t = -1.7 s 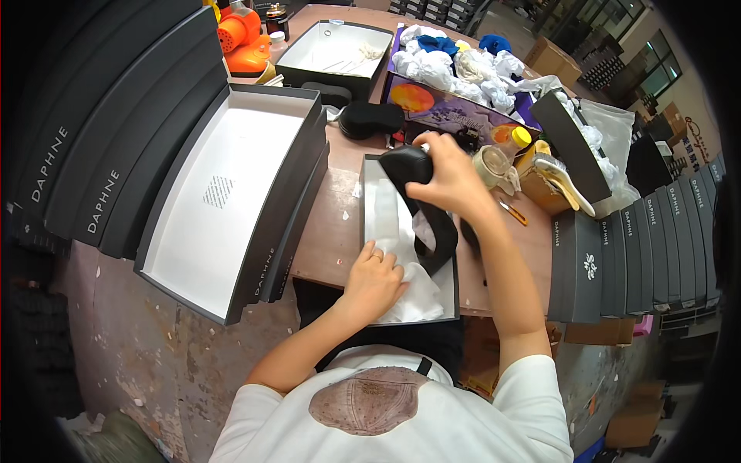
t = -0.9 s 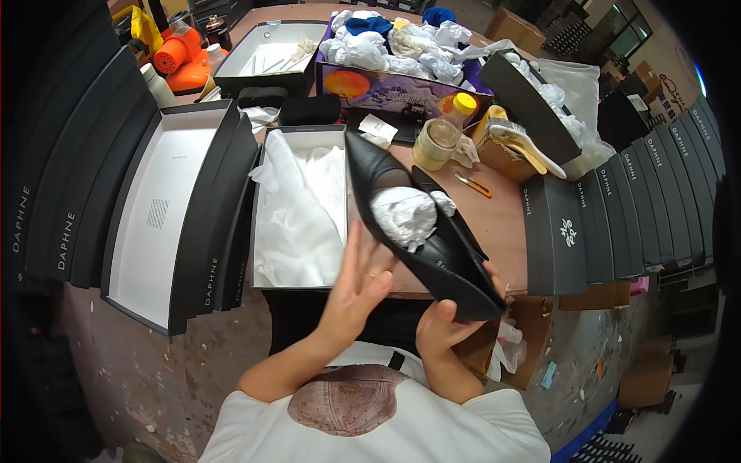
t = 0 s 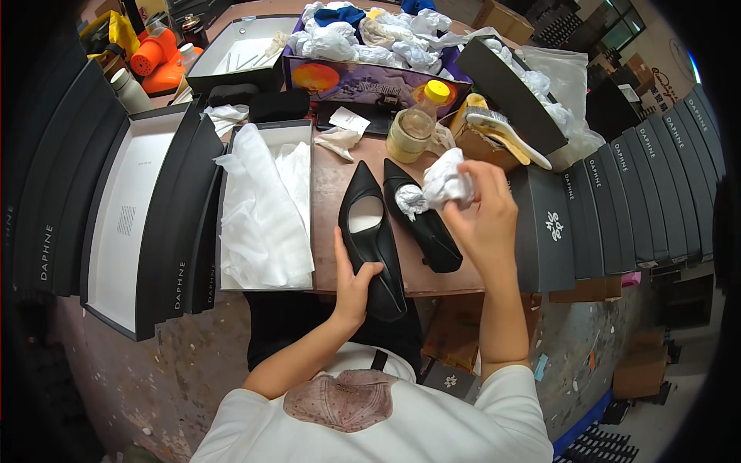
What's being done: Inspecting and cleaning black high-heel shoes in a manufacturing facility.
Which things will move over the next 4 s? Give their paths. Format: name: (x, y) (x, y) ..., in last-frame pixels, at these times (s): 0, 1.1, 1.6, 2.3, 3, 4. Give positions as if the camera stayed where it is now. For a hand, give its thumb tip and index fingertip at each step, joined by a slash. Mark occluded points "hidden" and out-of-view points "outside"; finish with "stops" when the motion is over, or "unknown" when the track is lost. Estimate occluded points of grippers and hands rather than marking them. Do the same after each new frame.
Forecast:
black high-heel shoe: (370, 243) (369, 230) (369, 230) (369, 227) (374, 230) (382, 347)
crumpled white paper wad: (447, 179) (465, 158) stops
white card toe insert: (365, 221) (364, 210) (364, 210) (360, 208) (347, 180) (347, 180)
white card toe insert: hidden (403, 209) (420, 205) (449, 199) stops
left hand: (379, 267)/(345, 231) (440, 278)/(456, 254) (436, 275)/(456, 255) (407, 283)/(413, 273) (372, 262)/(367, 230) (326, 333)/(372, 336)
right hand: (453, 200)/(464, 169) (416, 214)/(417, 204) (457, 184)/(466, 183) (374, 216)/(375, 213) (443, 280)/(466, 231) (453, 271)/(475, 240)

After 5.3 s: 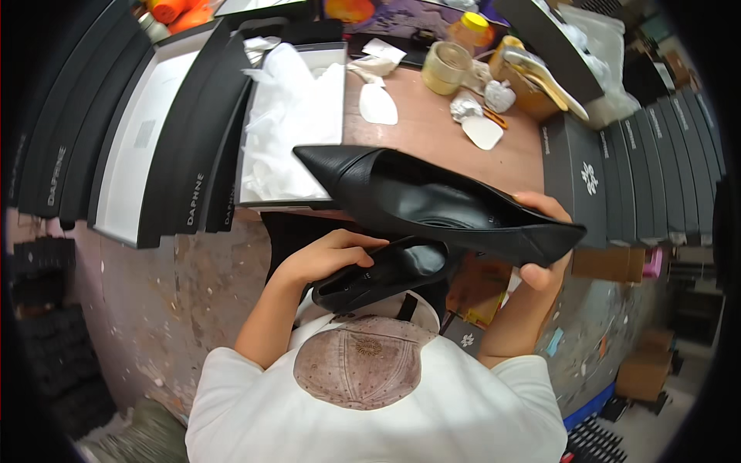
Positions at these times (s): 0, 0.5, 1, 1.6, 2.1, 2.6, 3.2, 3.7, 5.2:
black high-heel shoe: (382, 273) (347, 307) (354, 294) (386, 290) (430, 265) (379, 270) (385, 249) (392, 183) (390, 191)
black high-heel shoe: (440, 206) (449, 255) (457, 238) (455, 240) (467, 207) (484, 160) (472, 152) stops
left hand: (366, 264)/(387, 248) (359, 258)/(362, 239) (374, 250)/(375, 230) (392, 262)/(409, 246) (409, 268)/(425, 248) (343, 272)/(375, 243) (328, 237)/(378, 229) (374, 240)/(363, 179) (377, 238)/(385, 207)
right hand: (527, 272)/(515, 194) (574, 287)/(532, 214) (564, 277)/(528, 208) (570, 275)/(539, 210) (581, 259)/(547, 202) (511, 189)/(521, 182) (653, 354)/(665, 237) (656, 341)/(673, 306) (463, 207)/(491, 177)

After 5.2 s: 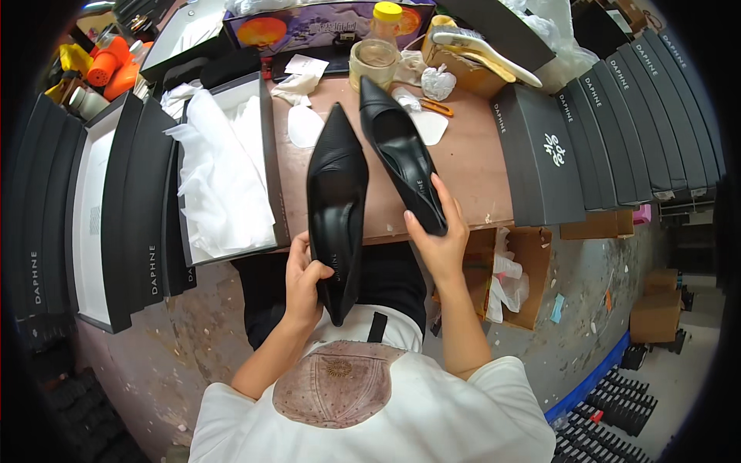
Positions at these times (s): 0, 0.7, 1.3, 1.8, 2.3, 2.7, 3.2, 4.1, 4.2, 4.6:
black high-heel shoe: (337, 212) (331, 219) (335, 224) (332, 227) (331, 221) (345, 213) (347, 206) (343, 183) (343, 183) (352, 173)
black high-heel shoe: (403, 156) (427, 191) (418, 189) (412, 197) (419, 191) (436, 163) (424, 145) (367, 130) stops
cloth-covered shoe brush: (477, 56) (477, 56) (477, 56) (477, 56) (477, 56) (477, 56) (477, 56) (488, 55) (489, 56) (502, 45)
left hand: (325, 270)/(330, 234) (334, 239)/(371, 268) (340, 242)/(365, 277) (336, 248)/(370, 272) (330, 245)/(367, 274) (319, 211)/(373, 215) (331, 242)/(369, 217) (360, 201)/(312, 166) (359, 200)/(308, 166) (362, 214)/(325, 166)
right hand: (411, 215)/(435, 177) (474, 256)/(434, 271) (473, 255)/(429, 273) (473, 256)/(425, 267) (469, 256)/(427, 265) (476, 213)/(446, 215) (473, 189)/(470, 203) (513, 55)/(501, 53) (515, 59)/(500, 54) (537, 66)/(520, 48)

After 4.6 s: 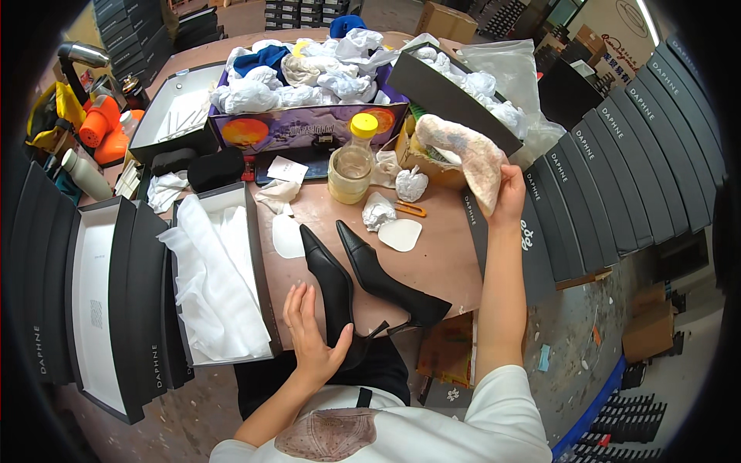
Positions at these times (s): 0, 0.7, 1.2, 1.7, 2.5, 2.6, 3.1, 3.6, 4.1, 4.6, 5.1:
black high-heel shoe: (333, 292) (313, 297) (322, 295) (333, 287) (324, 322) (322, 337) (308, 358) (302, 368) stops
cloth-covered shoe brush: (469, 154) (334, 364) (395, 288) (358, 125) (464, 159) (435, 161) (385, 155) (315, 318) (300, 325) (324, 321) (325, 340)
clear bottle with yellow cap: (359, 146) (359, 146) (359, 146) (353, 142) (462, 113) (418, 128) (361, 156) (351, 153) (351, 153) hidden hidden
left hand: (344, 324)/(309, 288) (355, 351)/(362, 333) (337, 339)/(331, 320) (352, 323)/(323, 296) (329, 350)/(323, 312) (321, 362)/(324, 322) (293, 382)/(313, 363) (293, 388)/(307, 371) (292, 386)/(305, 367) (284, 381)/(301, 368) (289, 383)/(303, 366)
right hand: (502, 164)/(486, 149) (382, 343)/(354, 301) (451, 213)/(435, 202) (351, 134)/(364, 115) (508, 140)/(502, 137) (476, 117)/(498, 115) (383, 137)/(395, 127) (324, 327)/(321, 317) (309, 335)/(310, 329) (327, 328)/(324, 319) (334, 348)/(333, 338)

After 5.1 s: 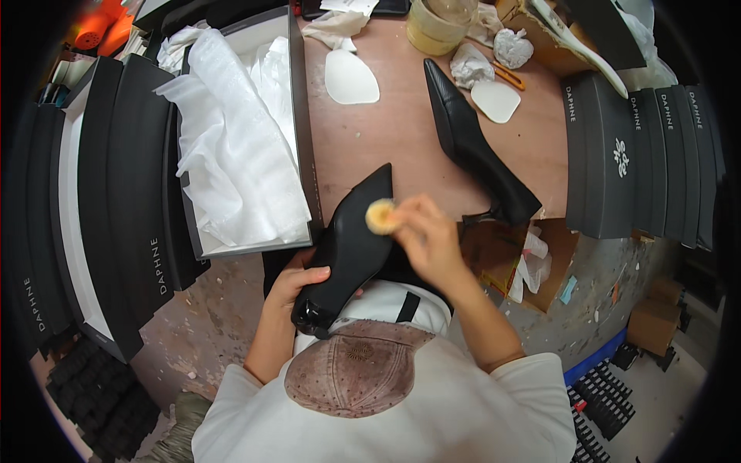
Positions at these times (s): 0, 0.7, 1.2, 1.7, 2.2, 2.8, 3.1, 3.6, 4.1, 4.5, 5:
black high-heel shoe: (346, 251) (348, 253) (352, 258) (352, 256) (351, 258) (365, 249) (366, 250) (361, 260) (344, 255) (249, 176) (249, 183)
black high-heel shoe: (477, 147) (477, 147) (477, 147) (477, 147) (477, 147) (477, 147) (477, 147) (477, 147) (477, 147) (477, 147) (423, 198)
cloth-covered shoe brush: (391, 223) (409, 229) (375, 226) (383, 214) (384, 212) (344, 310) (366, 291) (390, 265) (519, 255) (511, 228) (475, 296)
left hand: (329, 275)/(348, 250) (326, 272)/(349, 250) (339, 275)/(355, 253) (335, 279)/(350, 254) (336, 277)/(354, 256) (342, 260)/(359, 257) (348, 257)/(364, 256) (354, 259)/(369, 256) (299, 316)/(326, 269) (207, 163)/(194, 139) (433, 263)/(433, 214)
right hand: (393, 231)/(396, 218) (393, 240)/(396, 226) (384, 229)/(379, 221) (380, 201)/(378, 190) (381, 201)/(380, 189) (356, 315)/(343, 312) (377, 297)/(369, 291) (395, 272)/(391, 263) (530, 205)/(530, 199) (511, 184)/(510, 179) (471, 226)/(449, 216)

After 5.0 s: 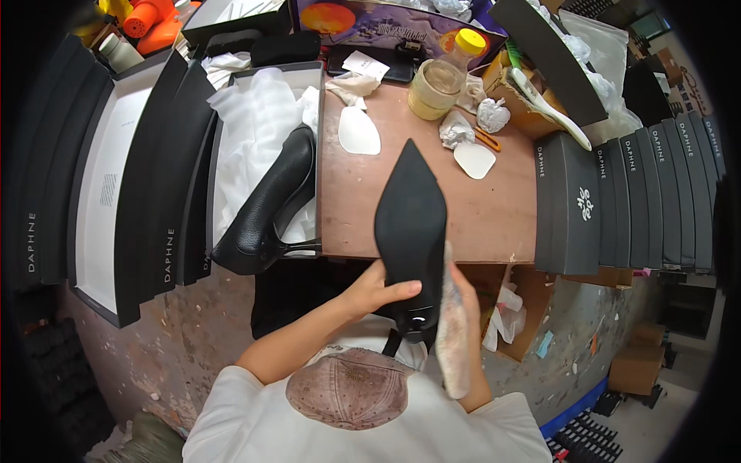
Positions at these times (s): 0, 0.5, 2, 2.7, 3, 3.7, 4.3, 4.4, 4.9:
black high-heel shoe: (411, 237) (368, 284) (367, 277) (366, 280) (368, 279) (377, 270) (378, 274) (369, 288) (371, 284)
cloth-covered shoe brush: (452, 324) (393, 256) (416, 228) (399, 264) (417, 262) (361, 300) (345, 315) (373, 274) (396, 285)
left hand: (417, 287)/(419, 251) (359, 254)/(386, 282) (344, 246)/(385, 275) (345, 253)/(383, 279) (345, 251)/(386, 278) (343, 255)/(377, 276) (352, 255)/(382, 268) (353, 253)/(384, 268) (355, 250)/(394, 266)
right hand: (450, 263)/(432, 255) (400, 260)/(396, 251) (410, 223)/(412, 214) (401, 270)/(403, 263) (413, 259)/(418, 249) (369, 307)/(366, 300) (355, 318)/(350, 313) (379, 287)/(377, 276) (394, 296)/(393, 286)

